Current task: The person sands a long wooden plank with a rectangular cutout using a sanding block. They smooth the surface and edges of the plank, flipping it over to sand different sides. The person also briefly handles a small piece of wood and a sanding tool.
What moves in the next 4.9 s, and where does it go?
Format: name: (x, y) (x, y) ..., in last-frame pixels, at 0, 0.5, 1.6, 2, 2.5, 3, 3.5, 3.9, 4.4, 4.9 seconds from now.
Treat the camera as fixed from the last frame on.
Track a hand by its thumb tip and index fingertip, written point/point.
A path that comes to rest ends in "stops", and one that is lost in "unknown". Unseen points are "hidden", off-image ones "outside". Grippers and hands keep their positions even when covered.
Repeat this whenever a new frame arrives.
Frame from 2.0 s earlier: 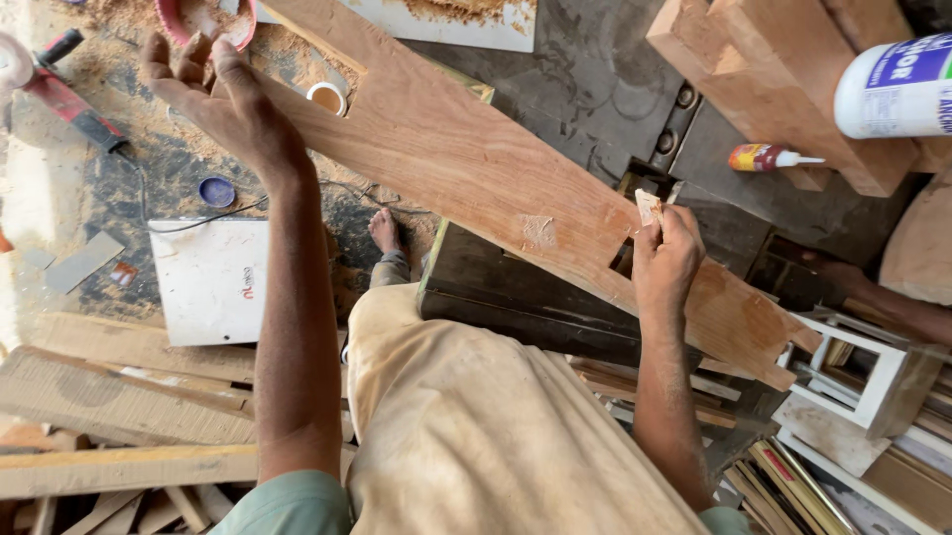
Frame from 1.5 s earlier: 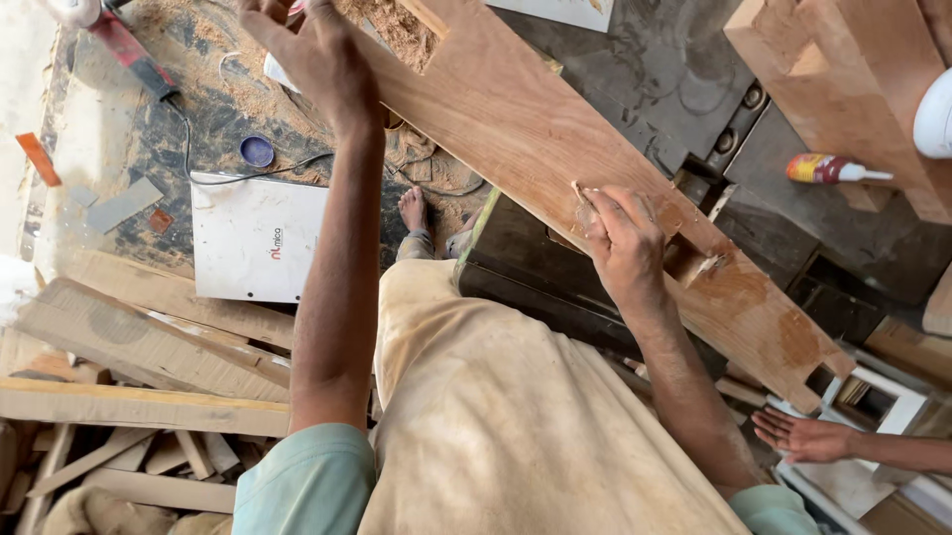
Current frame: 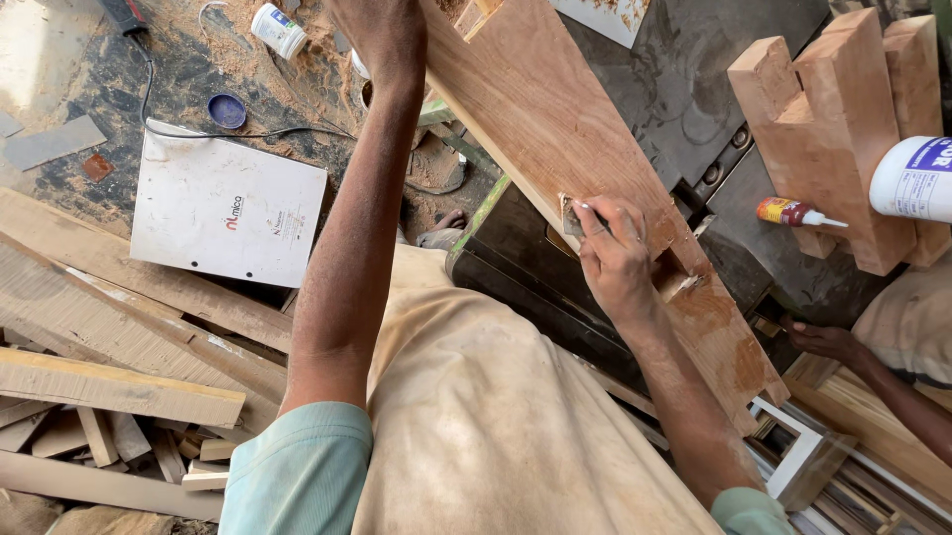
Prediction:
long notched wooden plank: (599, 194) (588, 192) (600, 189) (596, 168) (608, 187) stops
small flat sanding block: (573, 215) (573, 252) (619, 220) (624, 199) (642, 190) (644, 180) (633, 179) (652, 201) (658, 174) (668, 140)
right hand: (587, 241)/(579, 206) (591, 263)/(576, 237) (626, 237)/(614, 214) (633, 214)/(624, 194) (646, 211)/(641, 184) (645, 169)/(642, 151) (645, 185)/(637, 172) (660, 208)/(658, 187) (659, 188)/(655, 197) (649, 163)/(637, 143)

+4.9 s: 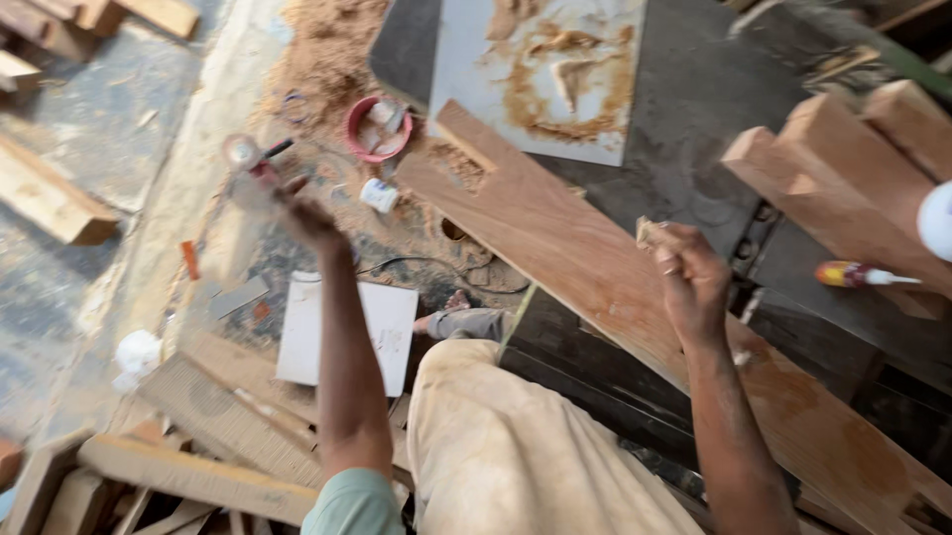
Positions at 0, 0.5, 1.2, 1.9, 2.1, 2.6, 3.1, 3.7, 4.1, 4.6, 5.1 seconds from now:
long notched wooden plank: (632, 290) (602, 278) (594, 293) (599, 307) (614, 297) (642, 285) (650, 290) (651, 281) (640, 278) (638, 277) (633, 274)
small flat sanding block: (654, 236) (551, 295) (508, 275) (631, 325) (687, 296) (825, 371) (750, 335) (707, 339) (738, 315) (692, 351) (744, 311)
left hand: (257, 187)/(294, 179) (390, 120)/(391, 110) (384, 119)/(398, 137) (383, 118)/(377, 104) (393, 115)/(388, 97) (410, 107)/(435, 90) (383, 103)/(417, 94) (382, 98)/(410, 83) (382, 111)/(413, 91) (374, 117)/(396, 94) (375, 116)/(401, 91)
right hand: (641, 255)/(631, 241) (573, 307)/(556, 285) (515, 279)/(500, 263) (646, 328)/(630, 314) (687, 309)/(681, 291) (820, 380)/(821, 363) (752, 351)/(750, 344) (718, 361)/(715, 336) (735, 335)/(743, 320) (703, 354)/(691, 361) (753, 331)/(747, 320)

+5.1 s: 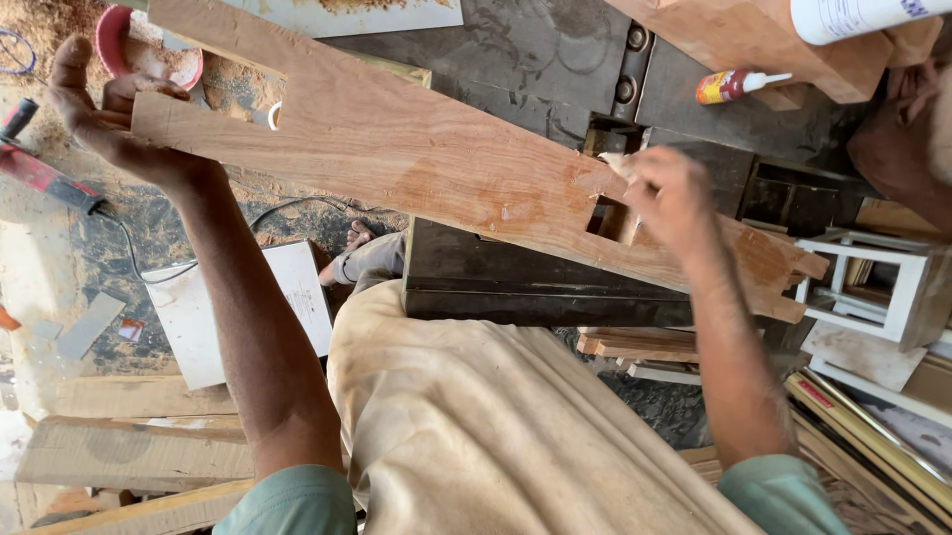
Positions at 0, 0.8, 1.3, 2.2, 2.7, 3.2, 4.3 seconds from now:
long notched wooden plank: (498, 178) (500, 174) (479, 178) (488, 182) (487, 175) (482, 179) (495, 190)
small flat sanding block: (620, 165) (653, 179) (567, 184) (576, 138) (621, 133) (554, 184) (599, 172)
left hand: (57, 99)/(74, 42) (63, 89)/(80, 31) (55, 98)/(58, 44) (32, 104)/(57, 45) (24, 96)/(50, 38) (11, 87)/(31, 29) (41, 118)/(55, 54)
right hand: (634, 182)/(626, 173) (635, 197)/(631, 188) (553, 206)/(554, 201) (594, 143)/(570, 137) (631, 150)/(616, 141) (563, 204)/(562, 174) (607, 198)/(607, 169)

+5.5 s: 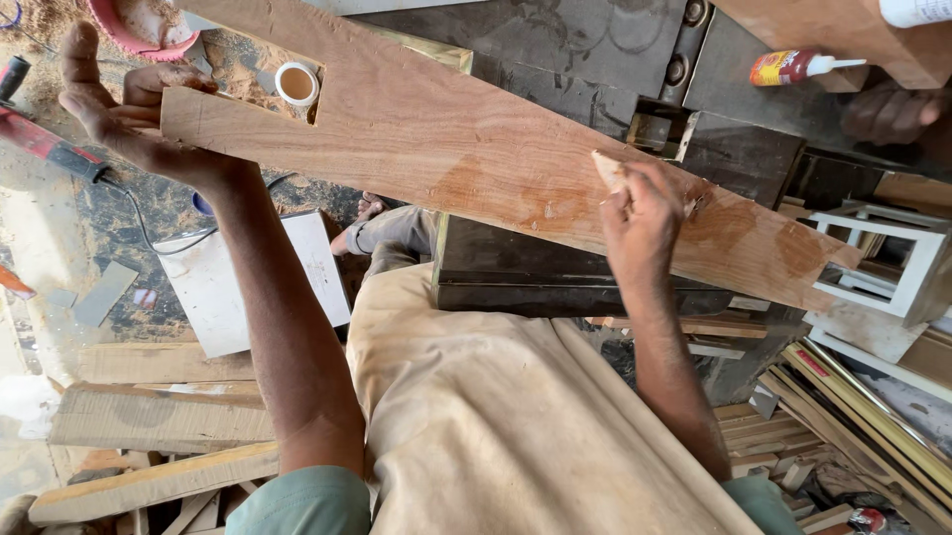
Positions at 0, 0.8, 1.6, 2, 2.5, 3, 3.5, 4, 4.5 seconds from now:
long notched wooden plank: (535, 171) (529, 166) (521, 161) (515, 164) (521, 175) (522, 167) (498, 161) (479, 145) (475, 191)
small flat sanding block: (608, 171) (522, 228) (524, 201) (614, 213) (710, 226) (708, 219) (706, 212) (765, 283) (748, 218)
left hand: (78, 119)/(81, 40) (66, 108)/(66, 33) (58, 101)/(44, 30) (55, 105)/(54, 36) (12, 95)/(76, 34) outside/(63, 23) outside/(61, 15) outside/(49, 51) outside/(63, 151)
right hand: (622, 190)/(617, 177) (540, 245)/(530, 216) (534, 224)/(532, 197) (520, 271)/(512, 257) (726, 218)/(716, 213) (535, 249)/(535, 235) (716, 208)/(711, 197) (779, 287)/(777, 283) (747, 232)/(740, 224)

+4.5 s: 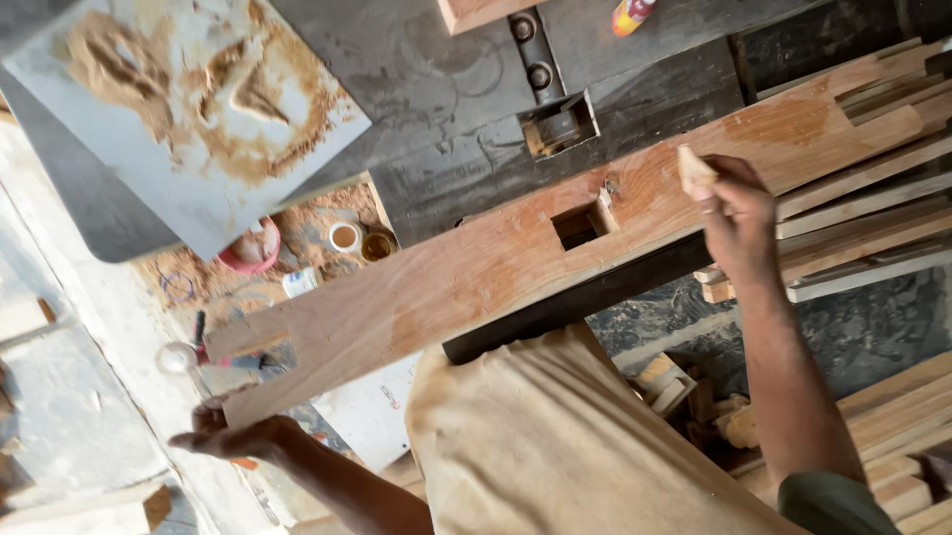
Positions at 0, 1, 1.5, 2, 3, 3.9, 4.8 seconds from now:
long notched wooden plank: (483, 267) (490, 276) (472, 261) (489, 244) (556, 214) stops
small flat sanding block: (695, 172) (664, 163) (771, 83) (765, 62) (893, 271) (782, 167) (759, 156)
left hand: (171, 450)/(214, 414) (144, 484)/(196, 452) (95, 374)/(170, 370) (111, 339)/(149, 337) (446, 185)/(390, 129) (654, 76)/(627, 44) (694, 91)/(636, 65)
right hand: (700, 187)/(693, 180) (677, 174)/(655, 158) (776, 104)/(766, 105) (793, 75)/(787, 61) (898, 291)/(908, 290) (797, 182)/(796, 161) (776, 164)/(775, 144)

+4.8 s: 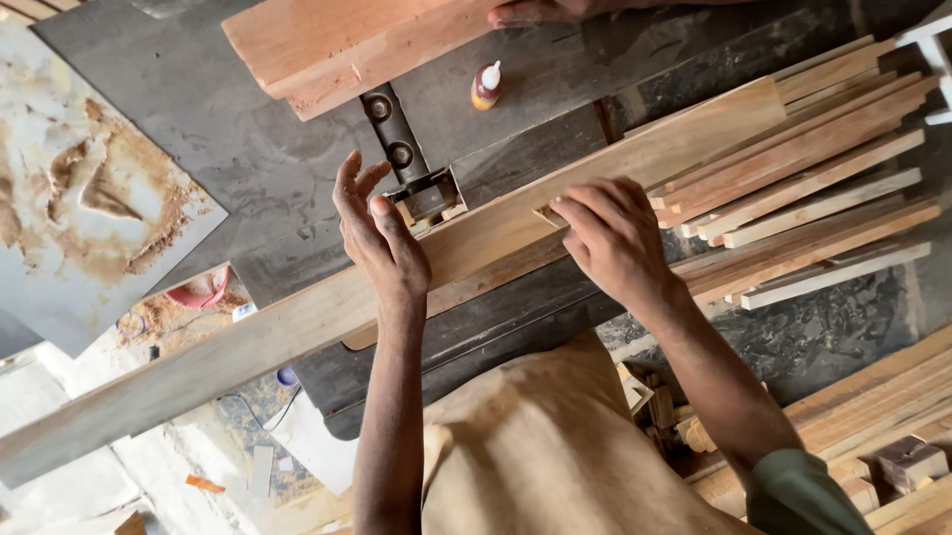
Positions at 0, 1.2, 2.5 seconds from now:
small flat sanding block: (552, 215) (697, 155) (725, 100)
left hand: (373, 196)/(348, 154) (384, 191)/(354, 158) (338, 226)/(309, 198)
right hand: (574, 222)/(563, 203) (700, 182)/(691, 157) (738, 113)/(739, 110)

